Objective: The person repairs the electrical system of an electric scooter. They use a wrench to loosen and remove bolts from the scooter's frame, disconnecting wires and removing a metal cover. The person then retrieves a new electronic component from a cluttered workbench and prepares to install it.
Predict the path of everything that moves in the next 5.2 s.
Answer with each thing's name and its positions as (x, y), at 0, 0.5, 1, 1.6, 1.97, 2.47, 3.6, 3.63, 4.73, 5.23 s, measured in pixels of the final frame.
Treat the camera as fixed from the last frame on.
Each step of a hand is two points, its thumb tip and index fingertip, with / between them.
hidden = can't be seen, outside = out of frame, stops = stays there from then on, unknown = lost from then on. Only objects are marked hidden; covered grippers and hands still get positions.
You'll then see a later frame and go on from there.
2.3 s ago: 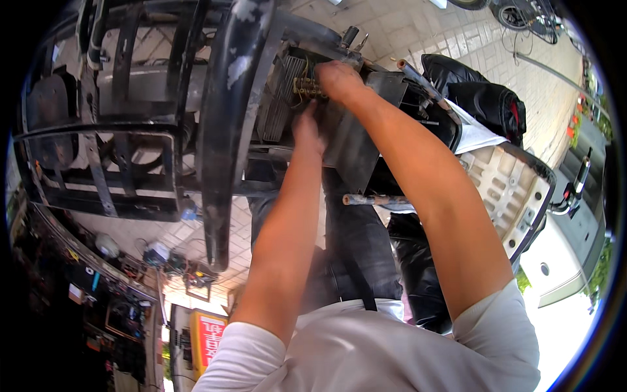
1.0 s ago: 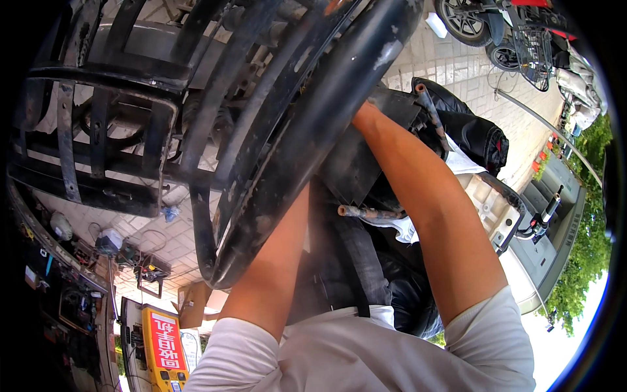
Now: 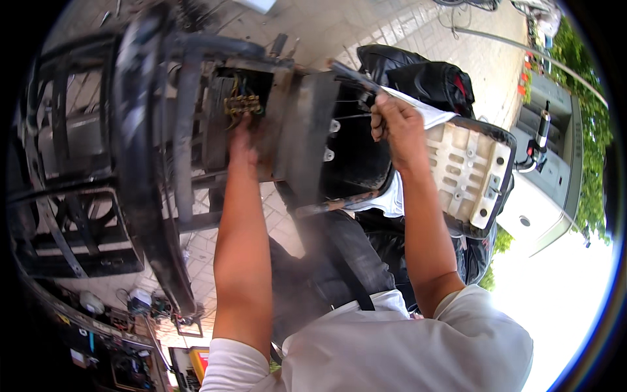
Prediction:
Y-shaped metal socket wrench: hidden (344, 121) (369, 148) (431, 133) (290, 76) (277, 74) (273, 88) (277, 95) (292, 91) (276, 77)
left hand: (248, 114)/(246, 109) (243, 116)/(247, 111) (244, 112)/(245, 100) (244, 114)/(240, 104) (239, 114)/(241, 105) stops
right hand: (375, 99)/(370, 115) (330, 116)/(324, 120) (366, 142)/(361, 137) (429, 135)/(425, 125) (296, 83)/(281, 80) (280, 86)/(272, 84) (256, 98)/(264, 90) (257, 97)/(266, 92) (284, 100)/(283, 94) (277, 89)/(271, 85)

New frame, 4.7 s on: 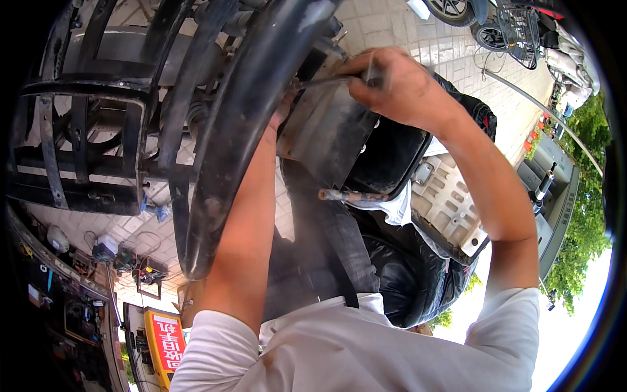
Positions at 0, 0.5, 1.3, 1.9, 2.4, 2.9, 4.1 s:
Y-shaped metal socket wrench: (366, 76) (341, 58) (343, 57) (345, 56) (348, 52) hidden (343, 59)
right hand: (357, 82)/(354, 76) (338, 70)/(332, 63) (324, 59)/(330, 55) (342, 68)/(333, 63) (345, 64)/(326, 57) (323, 57)/(323, 53) (338, 71)/(331, 66)

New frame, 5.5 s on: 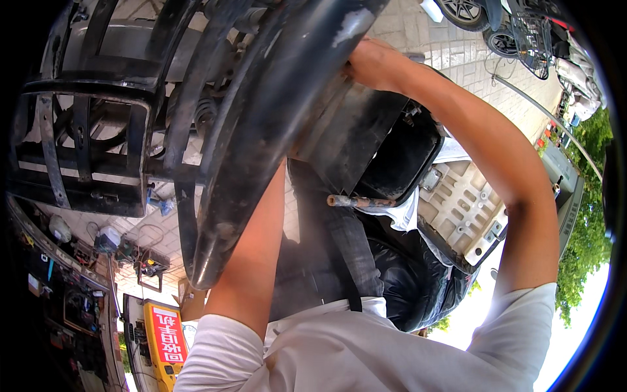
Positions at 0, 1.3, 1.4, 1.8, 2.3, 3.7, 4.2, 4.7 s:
right hand: (345, 67)/(341, 61) (337, 72)/(334, 65) (334, 67)/(335, 60) (355, 72)/(342, 66) (345, 75)/(340, 70) (350, 76)/(340, 71) (338, 64)/(334, 61) (356, 76)/(347, 73)

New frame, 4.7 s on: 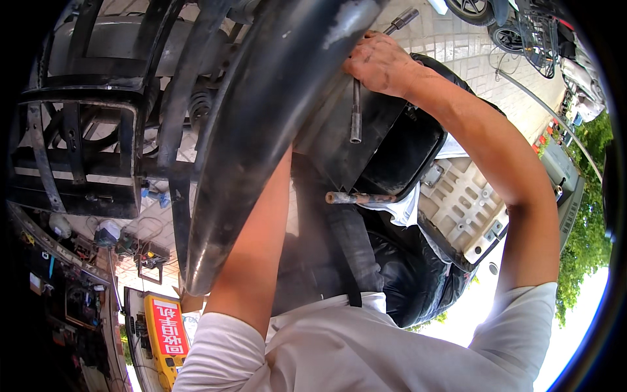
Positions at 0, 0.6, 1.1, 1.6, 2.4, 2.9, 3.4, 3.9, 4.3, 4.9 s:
Y-shaped metal socket wrench: (360, 57) (358, 55) (357, 53) (354, 68) (359, 58) (359, 58) (358, 57) (352, 67) (358, 56) (352, 58)
right hand: (356, 68)/(347, 65) (338, 53)/(337, 50) (352, 65)/(341, 61) (349, 68)/(341, 64) (352, 68)/(341, 62) (338, 61)/(334, 54) (351, 67)/(340, 61) (348, 69)/(342, 63) (342, 62)/(336, 54) (345, 68)/(337, 61)

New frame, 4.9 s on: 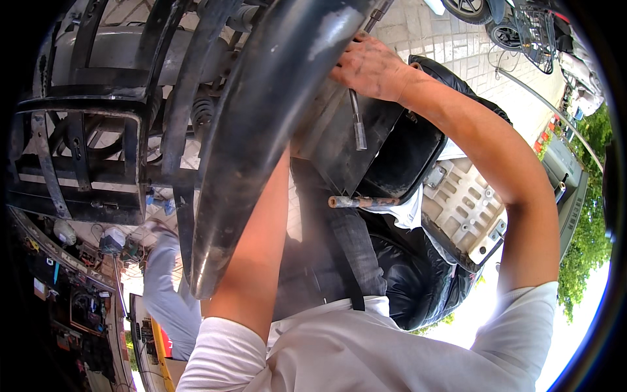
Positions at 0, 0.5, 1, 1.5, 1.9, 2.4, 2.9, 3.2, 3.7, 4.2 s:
right hand: (344, 72)/(336, 66) (352, 72)/(343, 67) (351, 72)/(341, 68) (350, 78)/(348, 74) (346, 70)/(342, 67) (339, 69)/(334, 64) (352, 74)/(342, 69) (349, 73)/(339, 69) (345, 71)/(335, 68) (340, 68)/(329, 62)

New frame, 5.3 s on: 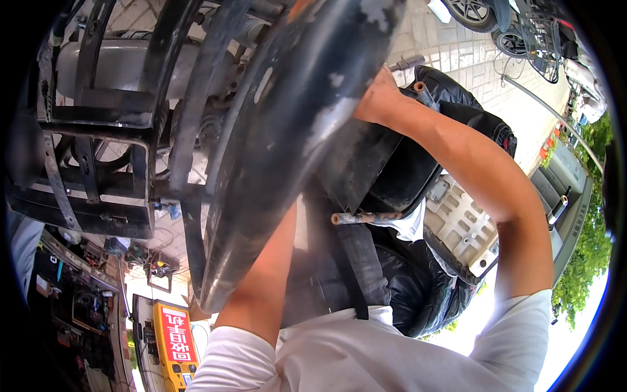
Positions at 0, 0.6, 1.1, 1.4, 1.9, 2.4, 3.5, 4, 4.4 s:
Y-shaped metal socket wrench: (370, 86) (360, 80) (358, 79) (354, 83) (360, 80) (361, 81) hidden (363, 84) (360, 85)

